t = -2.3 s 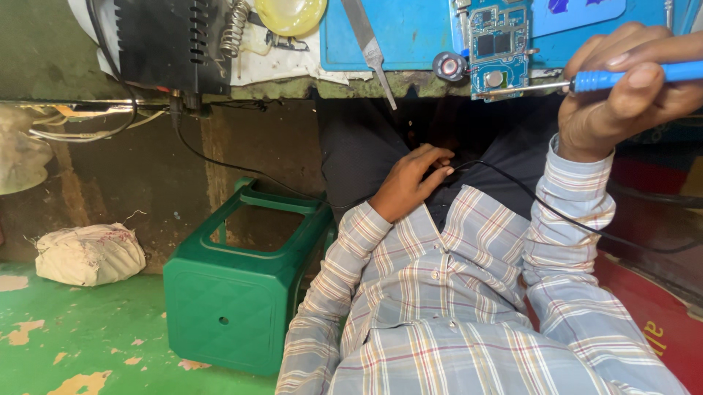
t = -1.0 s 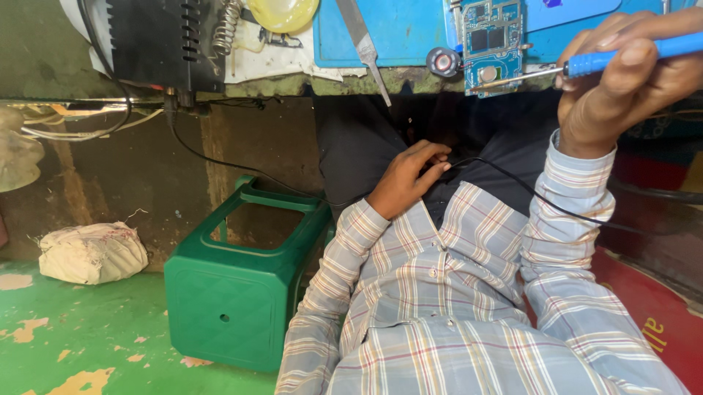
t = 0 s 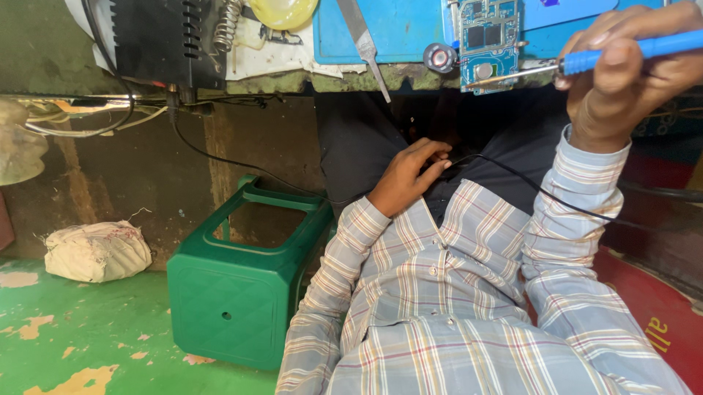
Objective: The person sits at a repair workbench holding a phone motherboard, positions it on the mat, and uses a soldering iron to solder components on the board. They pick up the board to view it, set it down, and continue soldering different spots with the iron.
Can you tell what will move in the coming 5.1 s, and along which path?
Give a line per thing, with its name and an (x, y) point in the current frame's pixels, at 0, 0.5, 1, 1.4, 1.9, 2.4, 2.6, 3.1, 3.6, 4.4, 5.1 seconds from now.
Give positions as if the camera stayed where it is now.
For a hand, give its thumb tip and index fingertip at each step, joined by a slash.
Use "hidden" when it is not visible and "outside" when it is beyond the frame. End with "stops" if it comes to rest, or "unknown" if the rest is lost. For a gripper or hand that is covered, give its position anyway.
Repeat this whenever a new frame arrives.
blue-handled soldering iron: (611, 57) (614, 59) (612, 60) (611, 61) (619, 61) (612, 61) (628, 58) (636, 46) (655, 38) outside outside
small oval black phone speaker: (439, 58) (439, 58) (439, 58) (439, 58) (439, 58) (439, 58) (439, 58) (439, 58) (457, 54) (496, 46) (501, 45)
left hand: (447, 163)/(448, 150) (449, 164)/(449, 150) (448, 164)/(450, 150) (448, 164)/(450, 150) (449, 164)/(450, 150) (449, 165)/(449, 150) (448, 165)/(449, 150) (438, 155)/(438, 144) (433, 74)/(448, 36) (478, 69)/(476, 27) (411, 278)/(419, 246)
right hand: (620, 50)/(621, 40) (624, 57)/(624, 40) (622, 61)/(624, 41) (620, 62)/(624, 43) (630, 58)/(628, 45) (623, 63)/(620, 43) (640, 58)/(635, 40) (660, 50)/(649, 31) (681, 44)/(662, 27) outside/(694, 15) outside

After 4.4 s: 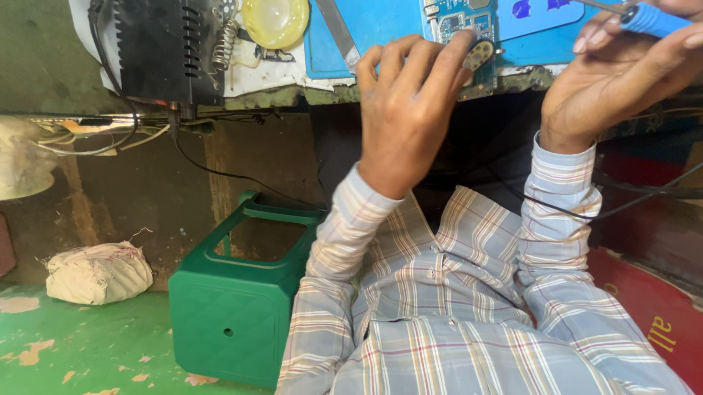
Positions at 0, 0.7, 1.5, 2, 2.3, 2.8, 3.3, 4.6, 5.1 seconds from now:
blue-handled soldering iron: (672, 26) outside outside (602, 160) (585, 152) (584, 154) (588, 154) stops
left hand: (463, 78)/(457, 39) (411, 285)/(418, 253) (502, 36)/outside (510, 41)/(477, 1) (514, 43)/(488, 5) (522, 43)/(498, 7) (524, 43)/(507, 1) (529, 41)/(505, 1) (530, 39)/(506, 1)
right hand: (688, 56)/(663, 22) outside/(701, 1) outside/(692, 30) (599, 151)/(606, 124) (568, 134)/(583, 114) (566, 140)/(585, 116) (576, 140)/(591, 115) (582, 140)/(598, 117) (572, 138)/(591, 115)

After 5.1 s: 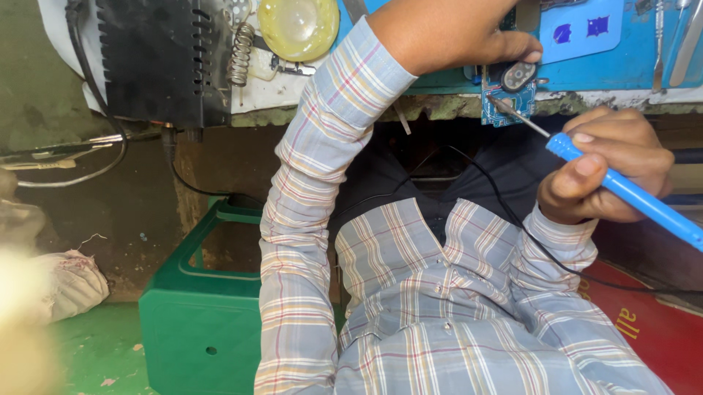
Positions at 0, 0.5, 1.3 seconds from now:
left hand: (535, 53)/(510, 12) (535, 52)/(532, 1) (536, 54)/(514, 12)
right hand: (585, 160)/(599, 135) (600, 160)/(610, 134) (576, 163)/(596, 133)

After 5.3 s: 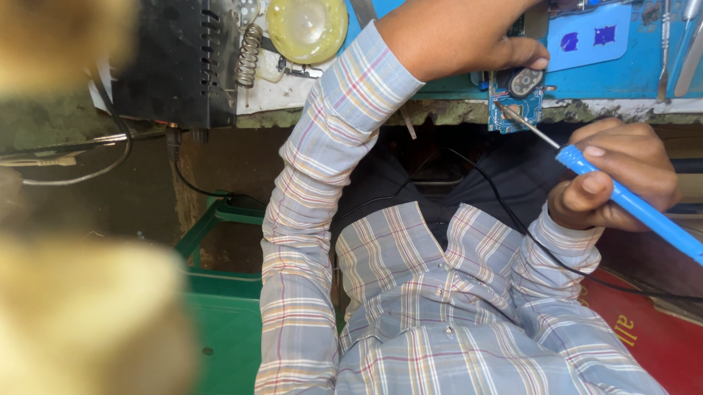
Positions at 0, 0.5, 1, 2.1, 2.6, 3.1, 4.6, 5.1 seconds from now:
blue-handled soldering iron: (604, 184) (601, 184) (589, 191) (584, 196) (579, 194) (568, 201) (517, 206) (518, 205)
right hand: (592, 174)/(606, 148) (588, 176)/(603, 148) (559, 177)/(584, 151) (558, 185)/(584, 157) (556, 182)/(580, 156) (551, 186)/(569, 162) (503, 196)/(522, 188) (503, 198)/(524, 188)

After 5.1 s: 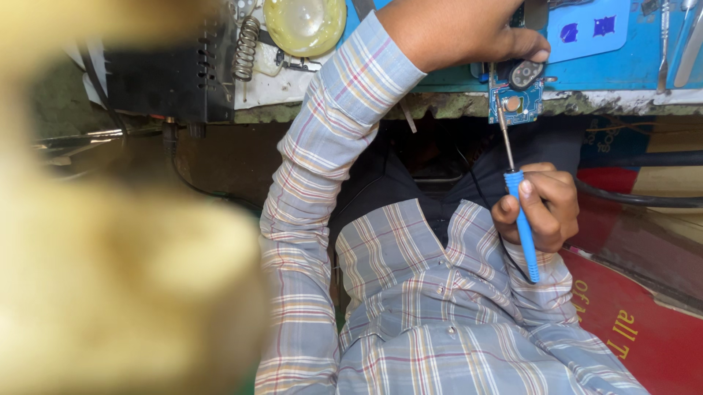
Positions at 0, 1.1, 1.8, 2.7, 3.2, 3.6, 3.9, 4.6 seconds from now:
right hand: (503, 193)/(524, 182) (507, 194)/(528, 181) (507, 197)/(530, 181) (509, 199)/(533, 179) (513, 196)/(533, 177) (517, 186)/(531, 176) (506, 183)/(520, 176) (507, 183)/(521, 176)

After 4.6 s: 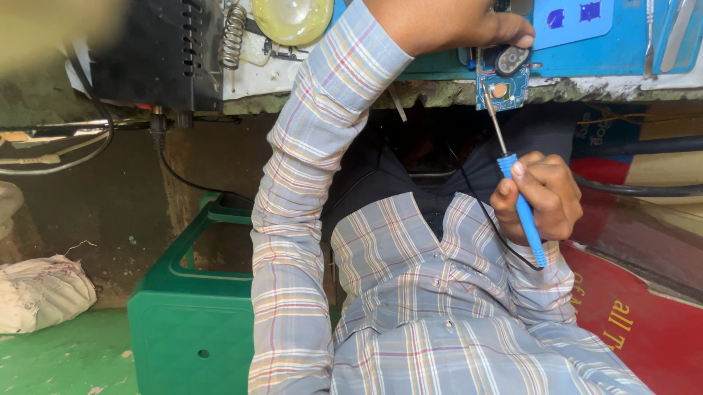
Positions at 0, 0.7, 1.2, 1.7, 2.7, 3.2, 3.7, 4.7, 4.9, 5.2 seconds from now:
blue-handled soldering iron: (514, 187) (522, 197) (542, 198) (553, 197) outside (390, 7) (409, 29) (290, 112) (258, 93) (263, 85)
right hand: (501, 174)/(514, 167) (511, 191)/(532, 181) (519, 198)/(550, 193) (535, 213)/(567, 196) outside (382, 2)/outside (408, 28)/(408, 15) (282, 119)/(278, 112) (265, 116)/(244, 100) (277, 129)/(252, 95)

